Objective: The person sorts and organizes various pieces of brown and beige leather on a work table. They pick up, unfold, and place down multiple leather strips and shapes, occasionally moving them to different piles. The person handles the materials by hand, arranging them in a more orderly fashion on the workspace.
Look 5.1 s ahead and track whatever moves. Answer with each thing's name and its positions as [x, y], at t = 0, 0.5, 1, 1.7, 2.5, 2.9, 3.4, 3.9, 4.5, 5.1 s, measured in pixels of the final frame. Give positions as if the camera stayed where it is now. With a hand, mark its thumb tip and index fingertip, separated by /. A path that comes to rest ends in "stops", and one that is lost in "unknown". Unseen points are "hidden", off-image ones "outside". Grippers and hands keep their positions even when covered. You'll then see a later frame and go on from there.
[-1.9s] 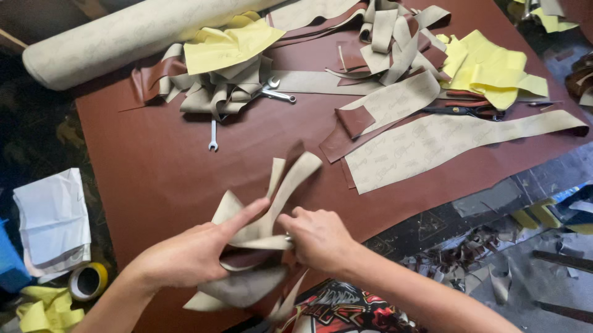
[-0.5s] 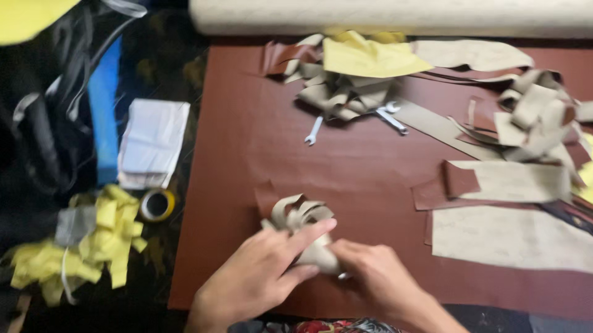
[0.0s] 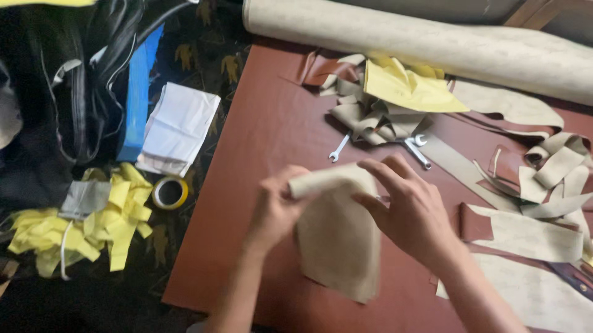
folded stack of wide leather pieces: [335, 227] [221, 87] [225, 103] [245, 122] stops
long tapered leather panel: [332, 72] [332, 72] [332, 72] [326, 80] [347, 241] [341, 233] [348, 237] [352, 230] [325, 282] [315, 259]
long narrow leather strip: hidden hidden hidden hidden [394, 171] [437, 170] stops
left hand: [317, 191]/[312, 178] [233, 141]/[234, 127] [251, 158]/[255, 128] [318, 86]/[318, 76] [342, 252]/[324, 217] [330, 228]/[325, 220] [312, 251]/[303, 229] [318, 254]/[320, 215] [261, 250]/[255, 239] [246, 247]/[248, 232]
right hand: [358, 197]/[364, 169] [364, 225]/[363, 206] [379, 229]/[377, 214] [372, 244]/[375, 227] [380, 217]/[387, 219] [399, 218]/[396, 210] [458, 209]/[470, 204] [336, 260]/[331, 226] [488, 296]/[468, 286] [420, 285]/[413, 274]

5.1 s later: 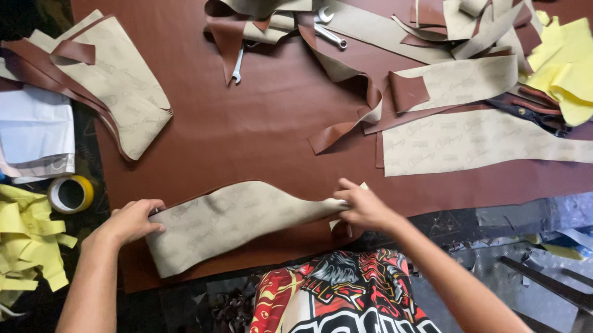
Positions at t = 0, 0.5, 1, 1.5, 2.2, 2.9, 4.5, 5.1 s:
long tapered leather panel: [243, 217] [287, 198] [278, 200] [254, 211] [262, 208] [255, 205] [287, 234] [474, 171]
left hand: [163, 230]/[164, 211] [201, 200]/[198, 194] [176, 227]/[169, 233] [155, 234]/[142, 230] [154, 231]/[145, 224] [156, 224]/[149, 224] [189, 221]/[177, 211] [385, 160]/[376, 143]
right hand: [345, 215]/[338, 206] [448, 196]/[432, 176] [391, 195]/[395, 170] [385, 199]/[388, 194] [380, 187]/[385, 187] [316, 193]/[320, 192] [434, 240]/[435, 235] outside

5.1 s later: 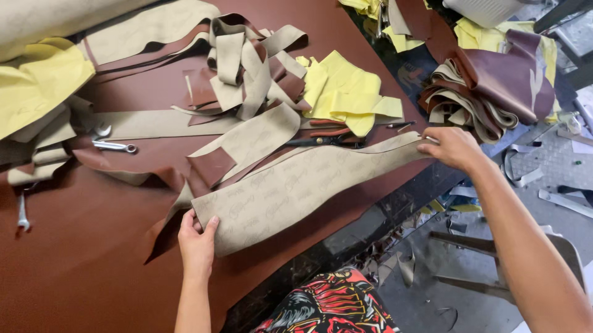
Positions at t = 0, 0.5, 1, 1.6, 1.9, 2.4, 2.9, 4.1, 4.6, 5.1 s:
long tapered leather panel: [296, 185] [319, 127] [303, 151] [283, 167] [285, 184] [279, 186] [172, 237] outside stops
long tapered leather panel: hidden hidden hidden hidden hidden [290, 177] [233, 227] hidden hidden hidden
yellow paper pattern sheets: [39, 83] [39, 83] [39, 83] [39, 83] [39, 83] [39, 83] [39, 83] [39, 83] outside outside
left hand: [215, 218]/[203, 206] [276, 183]/[259, 156] [268, 189]/[254, 166] [260, 192]/[238, 159] [258, 198]/[242, 166] [244, 196]/[238, 178] [154, 296]/[157, 275] outside outside unknown
right hand: [419, 150]/[423, 140] [380, 160]/[382, 144] [385, 161]/[382, 149] [394, 164]/[390, 149] [395, 166]/[390, 155] [401, 168]/[400, 162] [363, 177]/[364, 168] [225, 264]/[235, 261] [195, 248]/[198, 247] [180, 264]/[184, 261]

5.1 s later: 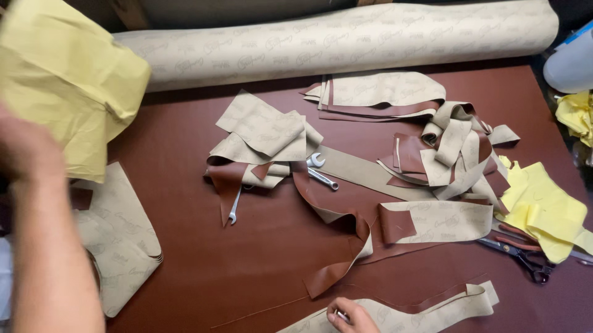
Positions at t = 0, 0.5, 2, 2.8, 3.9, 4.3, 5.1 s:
long tapered leather panel: [261, 130] [261, 130] [244, 158] [288, 274] [330, 304] outside [329, 304]
yellow paper pattern sheets: [235, 166] [176, 183] stops
wide brown leather offcut: hidden hidden [279, 104] [219, 190] stops
right hand: [330, 316]/[332, 314] [347, 312]/[348, 310] [286, 194]/[310, 140] [375, 275]/[361, 265] [469, 275]/[449, 259] [475, 312]/[460, 285] [488, 268]/[475, 254]

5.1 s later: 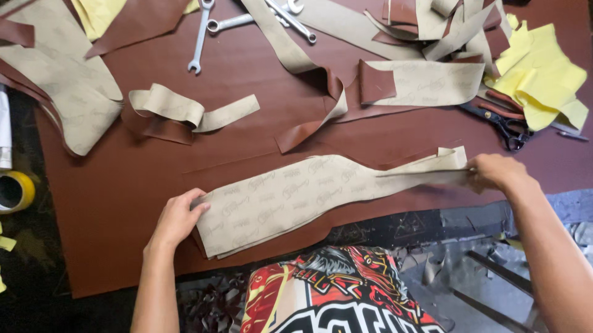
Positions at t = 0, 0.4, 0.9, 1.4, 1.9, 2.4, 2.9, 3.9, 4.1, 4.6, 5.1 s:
long tapered leather panel: [301, 197] [299, 197] [304, 203] [300, 209] [430, 232] stops
long narrow leather strip: [313, 74] [313, 74] [313, 74] [313, 74] [313, 74] [324, 73] [321, 100] [300, 71] stops
curled leather strip: [176, 111] [176, 111] [176, 111] [176, 111] [185, 103] [169, 127] [279, 77] [279, 22] stops
left hand: [208, 204]/[203, 195] [253, 211]/[258, 191] [248, 220]/[259, 212] [251, 216]/[259, 203] [233, 127]/[230, 113] [192, 134]/[183, 120] [296, 110]/[288, 86] [408, 37]/outside [437, 15]/outside outside [444, 5]/outside
right hand: [475, 182]/[466, 169] [358, 198]/[362, 175] [348, 203]/[349, 186] [345, 202]/[349, 180] [346, 190]/[345, 183] [332, 114]/[352, 91] [318, 143]/[321, 129] [412, 170]/[416, 167] [403, 177]/[410, 171] [405, 178]/[413, 171] [409, 178]/[417, 169]

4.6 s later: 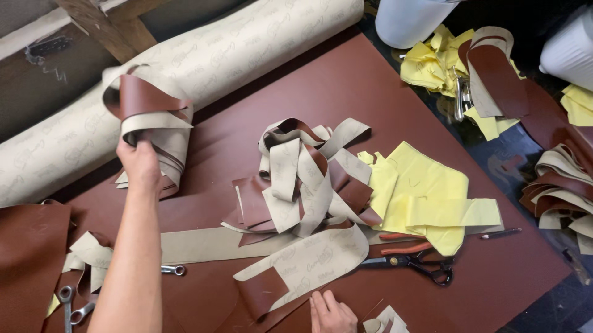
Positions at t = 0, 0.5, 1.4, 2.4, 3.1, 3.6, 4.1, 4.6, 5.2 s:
long tapered leather panel: [385, 323] [385, 323] [385, 323] [385, 323] [385, 323] [385, 323] [385, 323] [385, 323] outside
stack of curved leather panels: [153, 125] [194, 136] [152, 156] stops
tangled bundle of leather pieces: [301, 180] [301, 180] [273, 170] [241, 172] [240, 145] [221, 163] stops
rounded leather piece with folded end: [302, 268] [302, 268] [302, 268] [302, 268] [302, 268] [306, 264] [240, 207] [136, 261] [136, 261]
left hand: [148, 127]/[147, 119] [247, 140]/[242, 133] [224, 190]/[218, 183] [230, 198]/[224, 187] [250, 164]/[224, 151] [282, 299]/[258, 277] [209, 212]/[196, 198] outside outside
right hand: [313, 301]/[315, 291] [316, 300]/[317, 287] [327, 296]/[327, 283] [324, 297]/[325, 286] [318, 290]/[319, 282] [325, 273]/[329, 260] [305, 284]/[307, 269] outside outside

